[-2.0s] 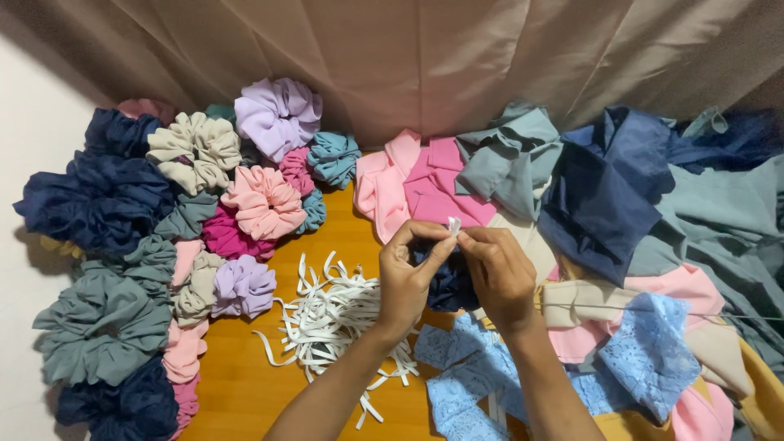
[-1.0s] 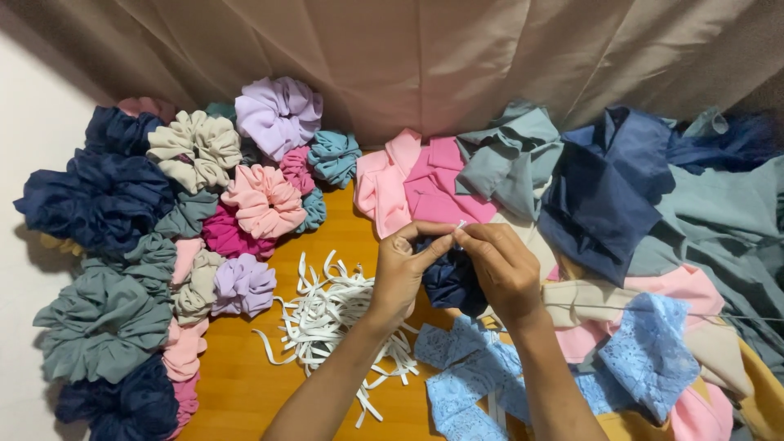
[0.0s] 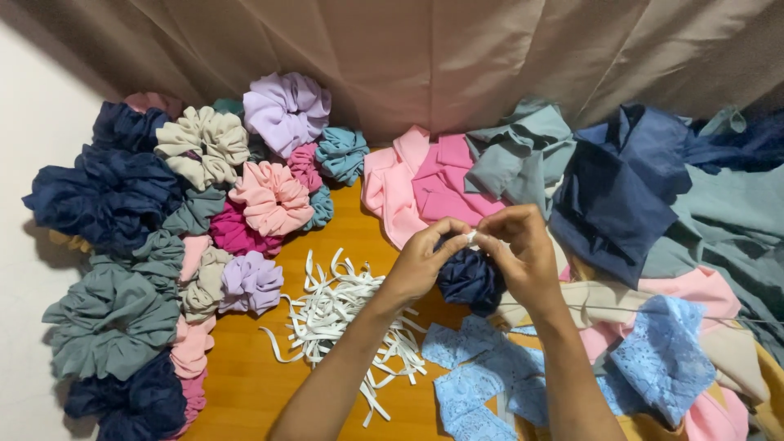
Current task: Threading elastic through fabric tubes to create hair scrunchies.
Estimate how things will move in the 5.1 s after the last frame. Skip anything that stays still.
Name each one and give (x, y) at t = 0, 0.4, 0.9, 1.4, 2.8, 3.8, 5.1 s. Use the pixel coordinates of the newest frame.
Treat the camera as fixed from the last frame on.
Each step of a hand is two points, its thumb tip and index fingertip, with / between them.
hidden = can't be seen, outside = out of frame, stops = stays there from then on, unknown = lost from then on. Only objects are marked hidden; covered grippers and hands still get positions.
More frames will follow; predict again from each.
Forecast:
navy blue fabric scrunchie: (469, 278) (472, 285) (471, 278) (470, 284) (451, 302) (436, 319) (465, 331)
white elastic strip: (472, 238) (472, 239) (467, 229) (471, 239) (480, 287) (477, 300) (477, 273)
left hand: (467, 233)/(476, 233) (465, 238)/(473, 236) (466, 233)/(467, 227) (473, 245)/(461, 236) (466, 290)/(467, 284) (454, 300)/(465, 300) (487, 290)/(479, 275)
right hand: (480, 235)/(489, 222) (481, 235)/(492, 229) (470, 235)/(471, 228) (484, 227)/(483, 229) (488, 289)/(487, 282) (481, 305)/(502, 305) (484, 270)/(487, 269)

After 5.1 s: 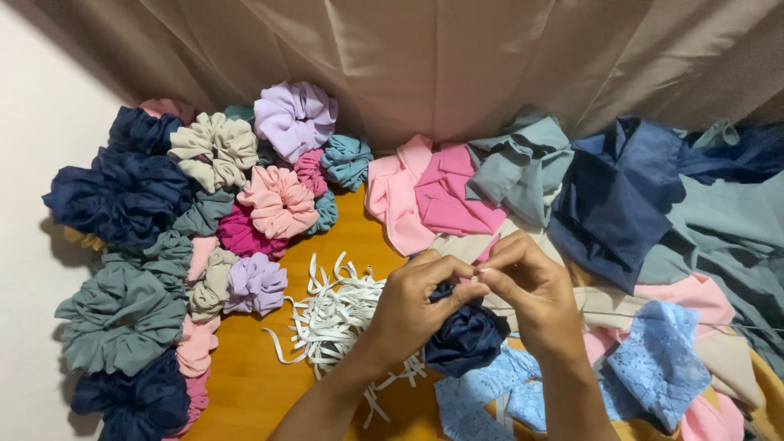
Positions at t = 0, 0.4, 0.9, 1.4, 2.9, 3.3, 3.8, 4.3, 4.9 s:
navy blue fabric scrunchie: (463, 333) (469, 335) (459, 324) (450, 341) (435, 323) (436, 320) (413, 286) (437, 306) (435, 298)
white elastic strip: (475, 277) (498, 270) (491, 278) hidden (485, 319) (479, 306) (476, 294) stops
left hand: (485, 292)/(477, 278) (491, 285)/(489, 283) (469, 285)/(475, 284) (475, 315)/(467, 319) (471, 311)/(467, 319) (468, 304)/(457, 307) (440, 276)/(436, 285) (469, 292)/(461, 297) (469, 290)/(457, 296)
right hand: (482, 274)/(485, 274) (525, 240)/(527, 247) (469, 292)/(478, 288) (472, 321)/(514, 333) (499, 323)/(517, 338) (483, 311)/(494, 322) (500, 302)/(504, 322) (469, 300)/(470, 289) (486, 296)/(495, 311)

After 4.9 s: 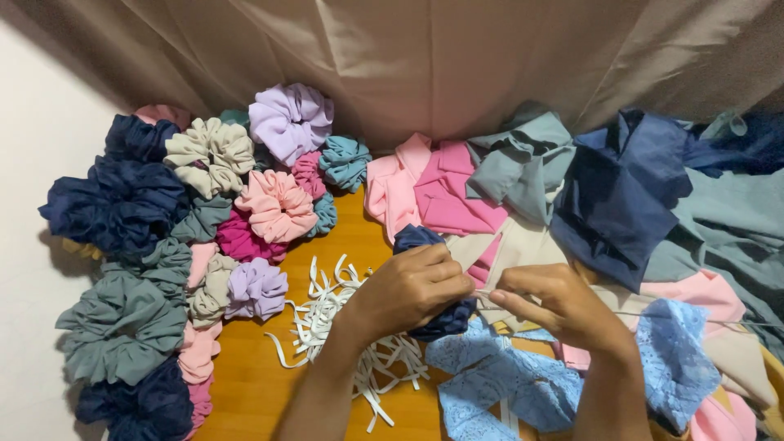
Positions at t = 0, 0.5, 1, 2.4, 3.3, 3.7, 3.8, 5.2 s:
navy blue fabric scrunchie: (436, 296) (452, 296) (474, 258) (470, 263) (480, 256) (482, 253) (483, 250) (466, 261)
left hand: (471, 288)/(459, 294) (476, 275)/(469, 277) (464, 294)/(439, 198) (456, 233)/(464, 226) (453, 234)/(458, 219) (487, 266)/(459, 217) (480, 264)/(460, 225) (447, 237)/(442, 241)
right hand: (489, 293)/(498, 308) (488, 282)/(494, 277) (510, 256)/(514, 206) (513, 256)/(511, 208) (532, 251)/(511, 198) (511, 228)/(504, 227) (523, 223)/(513, 226) (475, 234)/(490, 240)

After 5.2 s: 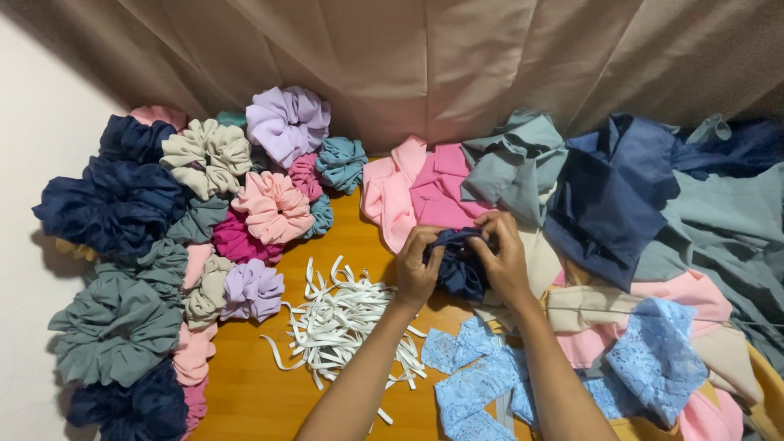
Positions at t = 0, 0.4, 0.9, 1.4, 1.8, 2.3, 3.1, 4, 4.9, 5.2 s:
navy blue fabric scrunchie: (461, 262) (476, 256) (466, 266) (465, 264) (466, 266) (473, 265) (467, 268) (461, 263) (466, 261) (461, 271)
left hand: (442, 238)/(438, 243) (462, 245)/(452, 239) (454, 237)/(452, 233) (458, 246)/(443, 220) (447, 238)/(442, 233) (465, 255)/(455, 241) (457, 248)/(454, 242) (446, 235)/(444, 229) (451, 251)/(443, 241) (445, 243)/(435, 247)
right hand: (470, 236)/(485, 242) (518, 216)/(528, 221) (476, 230)/(479, 233) (476, 234)/(476, 229) (490, 229)/(483, 215) (509, 217)/(503, 223) (497, 225)/(498, 224) (498, 228)/(492, 215) (514, 221)/(515, 214) (467, 237)/(471, 229)

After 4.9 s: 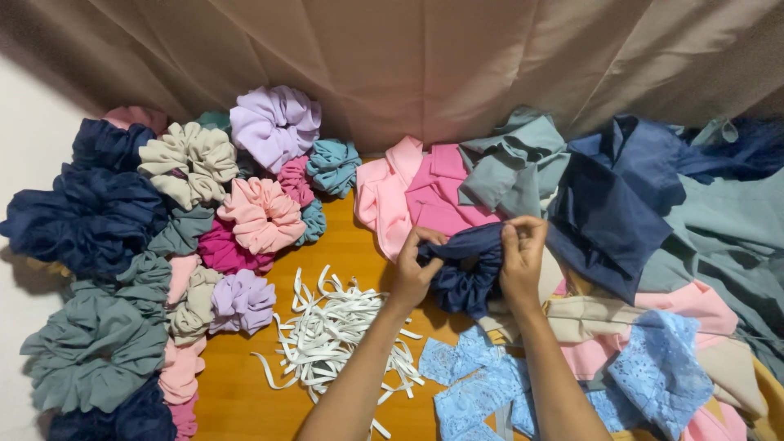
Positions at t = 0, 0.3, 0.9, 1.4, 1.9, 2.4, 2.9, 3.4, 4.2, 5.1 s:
navy blue fabric scrunchie: (464, 268) (459, 279) (463, 272) (470, 271) (465, 278) (453, 283) (452, 283) (461, 274) (469, 272) (469, 278)
left hand: (448, 258)/(440, 247) (442, 250)/(432, 254) (446, 261)/(434, 261) (453, 270)/(457, 239) (452, 257)/(452, 249) (446, 246)/(438, 236) (452, 254)/(442, 248) (449, 250)/(447, 246) (453, 265)/(452, 260) (458, 257)/(456, 253)
right hand: (513, 227)/(514, 220) (465, 243)/(469, 234) (496, 232)/(486, 220) (502, 228)/(502, 236) (489, 235)/(491, 236) (468, 241)/(465, 238) (461, 249)/(456, 235) (499, 227)/(486, 222) (512, 228)/(500, 226) (506, 229)/(507, 229)

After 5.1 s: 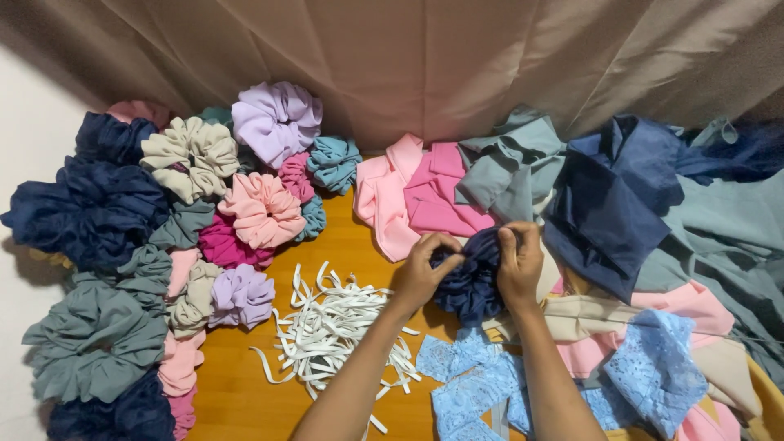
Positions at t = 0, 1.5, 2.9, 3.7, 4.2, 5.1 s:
left hand: (458, 255)/(457, 251) (453, 252)/(448, 239) (428, 238)/(431, 245) (452, 247)/(450, 239) (457, 245)/(451, 245) (448, 242)/(448, 241)
right hand: (507, 227)/(508, 227) (474, 243)/(464, 233) (483, 232)/(487, 224) (459, 244)/(462, 226) (500, 229)/(500, 218) (489, 244)/(475, 222)

